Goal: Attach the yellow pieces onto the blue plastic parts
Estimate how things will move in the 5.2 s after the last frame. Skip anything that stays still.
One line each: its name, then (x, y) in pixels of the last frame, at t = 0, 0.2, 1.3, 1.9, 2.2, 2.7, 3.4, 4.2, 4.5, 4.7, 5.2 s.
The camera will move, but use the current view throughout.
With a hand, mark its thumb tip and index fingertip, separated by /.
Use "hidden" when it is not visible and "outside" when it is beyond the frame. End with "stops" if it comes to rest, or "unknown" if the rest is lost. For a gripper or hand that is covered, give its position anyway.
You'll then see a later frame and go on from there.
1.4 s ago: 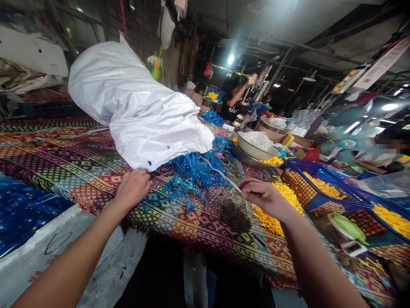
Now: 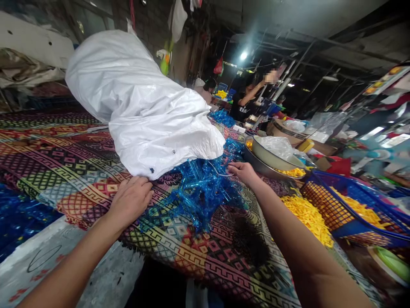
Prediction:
white string: (218, 171) (219, 169) (226, 161) stops
left hand: (153, 191)/(152, 191) (153, 190)/(151, 191) (155, 190)/(152, 191) (151, 187)/(150, 188) (164, 179)/(164, 179) (225, 181)/(226, 188) (202, 150)/(202, 143) (199, 152)/(200, 154) (199, 151)/(199, 153) stops

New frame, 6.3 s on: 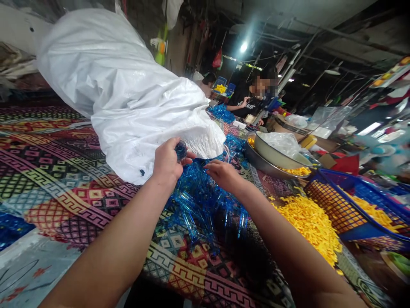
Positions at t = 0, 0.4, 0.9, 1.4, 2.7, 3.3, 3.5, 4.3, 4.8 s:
bunch of blue plastic parts: (181, 151) (177, 148) (177, 149) (171, 145) (176, 146) (178, 147) (178, 147) (194, 156) (192, 152)
left hand: (181, 138)/(181, 141) (175, 136)/(175, 139) (176, 136)/(176, 139) (168, 131)/(169, 136) (175, 135)/(175, 139) (177, 136)/(178, 139) (178, 136)/(178, 139) (193, 135)/(198, 145) (191, 137)/(198, 143)
right hand: (206, 173)/(201, 170) (198, 190)/(191, 177) (216, 175)/(212, 172) (184, 171)/(180, 164) (205, 174)/(201, 170) (203, 191)/(195, 185) (200, 191)/(198, 187) (196, 158)/(191, 151) (197, 155)/(195, 142)

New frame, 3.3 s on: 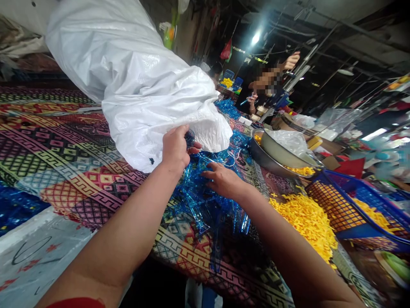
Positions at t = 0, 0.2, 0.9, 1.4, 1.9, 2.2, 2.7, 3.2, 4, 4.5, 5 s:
bunch of blue plastic parts: (189, 138) (189, 138) (205, 147) (203, 144) (201, 148) (199, 144) (194, 140) (194, 141) (196, 142) (195, 142) (208, 151)
left hand: (189, 126)/(189, 129) (190, 127)/(190, 130) (206, 126)/(209, 137) (204, 128)/(209, 135) (202, 127)/(207, 139) (201, 134)/(203, 138) (192, 128)/(196, 133) (193, 128)/(197, 132) (194, 129)/(199, 133) (194, 129)/(198, 133) (211, 136)/(207, 142)
right hand: (209, 183)/(201, 177) (206, 183)/(204, 179) (207, 150)/(201, 142) (208, 147)/(207, 133) (204, 154)/(200, 150) (218, 152)/(214, 155) (203, 181)/(200, 182) (216, 177)/(219, 181) (203, 179)/(192, 177) (205, 178)/(202, 162) unknown

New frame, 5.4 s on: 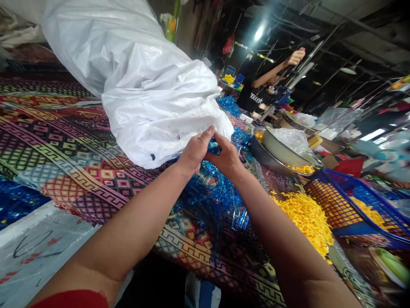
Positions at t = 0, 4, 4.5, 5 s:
left hand: (213, 125)/(219, 134) outside outside/(167, 304) outside/(168, 306)

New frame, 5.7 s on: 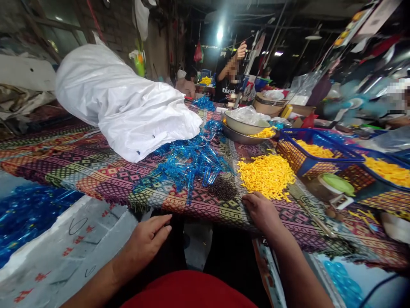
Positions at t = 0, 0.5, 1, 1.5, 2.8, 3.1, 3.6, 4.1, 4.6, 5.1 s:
blue plastic tube part: (190, 190) (190, 190) (190, 181) (205, 199) (189, 202) (188, 206) (185, 208) (183, 209) (184, 209) (191, 219)
small yellow piece: hidden hidden hidden hidden hidden hidden hidden (243, 193) (239, 191) (212, 205)
left hand: (169, 228)/(174, 217) (179, 186)/(182, 186) (186, 187)/(186, 186) (200, 214)/(205, 200) (197, 196)/(196, 195) (197, 197)/(196, 197) (196, 198)/(194, 196) (196, 197)/(193, 196) (196, 198)/(194, 196) (202, 196)/(202, 194)
right hand: (247, 200)/(244, 201) (251, 203)/(249, 200) (250, 202)/(249, 201) (219, 196)/(219, 184) (246, 189)/(240, 191) (250, 192)/(249, 196) (249, 194)/(247, 198) (246, 192)/(247, 197) (242, 192)/(241, 192) (214, 208)/(214, 205)

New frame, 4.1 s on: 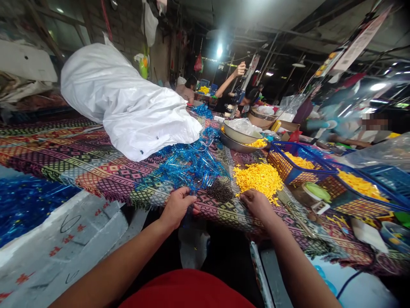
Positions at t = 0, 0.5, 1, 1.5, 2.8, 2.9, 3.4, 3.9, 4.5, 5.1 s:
blue plastic tube part: (190, 205) (191, 205) (198, 213) (256, 189) stops
blue plastic tube part: hidden hidden hidden hidden (197, 201) (197, 205) (201, 209) (262, 202) (263, 208) (263, 208)
small yellow piece: (238, 196) (235, 194) (213, 203) hidden hidden hidden hidden hidden hidden hidden
small yellow piece: hidden hidden hidden hidden (215, 201) (212, 202) (207, 209) hidden hidden hidden
left hand: (199, 196)/(195, 195) (199, 197)/(196, 196) (205, 195)/(204, 193) (187, 170)/(188, 168) (197, 209)/(201, 204) (200, 213)/(203, 209) (201, 214)/(206, 207) (188, 198)/(191, 192) (151, 177)/(151, 178) (152, 173)/(156, 171)
right hand: (241, 195)/(242, 200) (238, 195)/(236, 195) (216, 207)/(215, 204) (248, 197)/(249, 196) (217, 204)/(217, 204) (214, 205)/(213, 204) (208, 211)/(208, 210) (261, 191)/(263, 190) (232, 202)/(231, 201) (229, 204)/(229, 203)

